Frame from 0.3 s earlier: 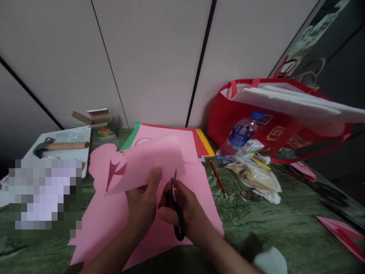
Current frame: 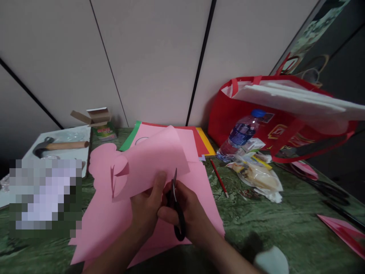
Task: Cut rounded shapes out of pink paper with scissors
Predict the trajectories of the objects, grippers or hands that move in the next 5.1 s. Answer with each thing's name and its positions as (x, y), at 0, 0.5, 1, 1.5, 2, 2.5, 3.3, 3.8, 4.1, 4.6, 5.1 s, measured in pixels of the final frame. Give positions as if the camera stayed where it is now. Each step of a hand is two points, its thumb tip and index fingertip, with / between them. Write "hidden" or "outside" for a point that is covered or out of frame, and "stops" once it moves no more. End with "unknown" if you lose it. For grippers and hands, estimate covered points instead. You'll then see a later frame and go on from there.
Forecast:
black-handled scissors: (176, 204) (178, 200) (182, 197) (182, 196) (182, 194) (184, 194) (188, 195) (189, 196) (189, 195) stops
pink paper sheet with cut-out edges: (151, 164) (150, 166) (153, 167) (152, 169) (151, 170) (154, 170) (156, 168) stops
left hand: (165, 175)/(163, 180) (165, 176)/(164, 196) (171, 178)/(169, 185) (170, 179)/(172, 184) (172, 175)/(175, 195) (174, 178)/(173, 183) (176, 178)/(176, 182) (173, 178)/(179, 188) unknown
right hand: (156, 215)/(166, 195) (159, 207)/(168, 198) (162, 206)/(174, 190) (163, 203)/(171, 192) (163, 201)/(172, 193) (164, 202)/(177, 188) (169, 199)/(175, 181) (168, 202)/(177, 188) (169, 201)/(179, 190) (170, 201)/(180, 188) (171, 201)/(181, 185)

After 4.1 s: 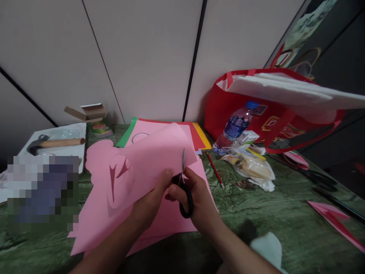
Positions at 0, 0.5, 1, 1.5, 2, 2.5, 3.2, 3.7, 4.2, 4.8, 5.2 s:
right hand: (164, 190)/(174, 179) (164, 190)/(175, 178) (165, 189)/(175, 175) (165, 186)/(176, 178) (161, 188)/(167, 178) (161, 190)/(169, 175) (160, 190)/(168, 178) (161, 190)/(171, 180) (161, 190)/(171, 179) (161, 188)/(169, 176) (164, 190)/(176, 169)

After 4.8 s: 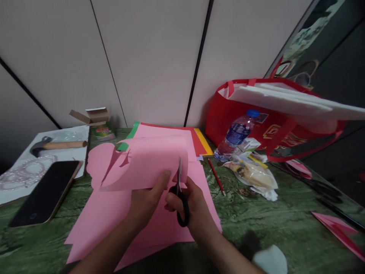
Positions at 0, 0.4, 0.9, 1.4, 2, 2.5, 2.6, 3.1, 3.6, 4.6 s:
pink paper sheet with cut-out edges: (148, 163) (154, 162) (154, 162) (154, 161) (155, 160) (155, 159) (155, 159) (157, 156) (154, 160) (159, 161)
left hand: (167, 171)/(163, 179) (171, 174)/(165, 170) (171, 174)/(166, 171) (170, 173)/(170, 178) (167, 172)/(162, 179) (167, 172)/(162, 179) (167, 172)/(162, 179) (165, 168)/(165, 182) (169, 172)/(165, 184) (173, 176)/(175, 177)
right hand: (163, 194)/(171, 182) (167, 196)/(178, 176) (166, 194)/(178, 177) (165, 190)/(176, 178) (165, 189)/(176, 176) (166, 188)/(176, 175) (167, 188)/(176, 175) (166, 189)/(174, 175) (161, 193)/(172, 176) (166, 194)/(172, 183)

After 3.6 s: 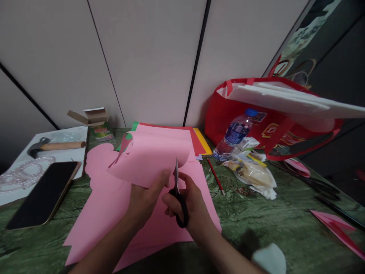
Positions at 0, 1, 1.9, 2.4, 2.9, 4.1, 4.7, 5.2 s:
left hand: (167, 172)/(164, 184) (172, 176)/(174, 177) (173, 175)/(173, 184) (172, 176)/(175, 189) (171, 176)/(173, 189) (165, 174)/(159, 186) (167, 170)/(167, 170) (169, 175)/(172, 183)
right hand: (160, 193)/(171, 176) (164, 194)/(171, 183) (164, 192)/(170, 185) (164, 192)/(171, 186) (163, 191)/(171, 187) (164, 191)/(170, 188) (160, 195)/(166, 190) (160, 196)/(172, 176)

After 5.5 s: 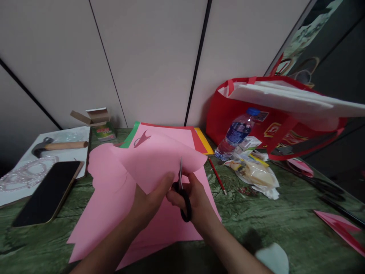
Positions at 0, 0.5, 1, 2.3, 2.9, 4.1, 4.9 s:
pink paper sheet with cut-out edges: (160, 161) (161, 160) (161, 159) (165, 159) (165, 159) (167, 158) (168, 157)
left hand: (171, 174)/(172, 177) (171, 173)/(172, 180) (168, 171)/(167, 172) (171, 171)/(164, 161) (170, 171)/(163, 162) (168, 170)/(169, 181) (166, 168)/(166, 170)
right hand: (163, 196)/(176, 175) (163, 194)/(174, 173) (163, 192)/(174, 173) (162, 195)/(175, 196) (163, 196)/(177, 195) (165, 193)/(171, 192) (166, 192)/(175, 203)

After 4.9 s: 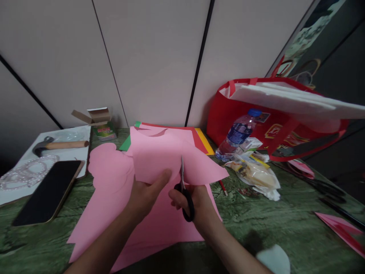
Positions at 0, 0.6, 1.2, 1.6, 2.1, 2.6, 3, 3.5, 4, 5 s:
pink paper sheet with cut-out edges: (170, 157) (170, 156) (170, 157) (172, 155) (172, 153) (177, 158) (177, 158) (177, 155) (176, 155) (175, 158)
left hand: (168, 168)/(167, 170) (166, 167)/(166, 167) (172, 170)/(172, 183) (170, 168)/(172, 191) (168, 170)/(164, 187) (171, 172)/(174, 176) (174, 173)/(175, 183) (169, 167)/(173, 165) (171, 172)/(171, 178) (170, 172)/(169, 178)
right hand: (167, 192)/(176, 204) (167, 191)/(173, 182) (165, 194)/(174, 183) (163, 197)/(173, 178) (164, 198)/(170, 187) (167, 193)/(177, 190) (167, 194)/(179, 191) (167, 195)/(178, 182) (170, 193)/(177, 188) (170, 193)/(175, 188)

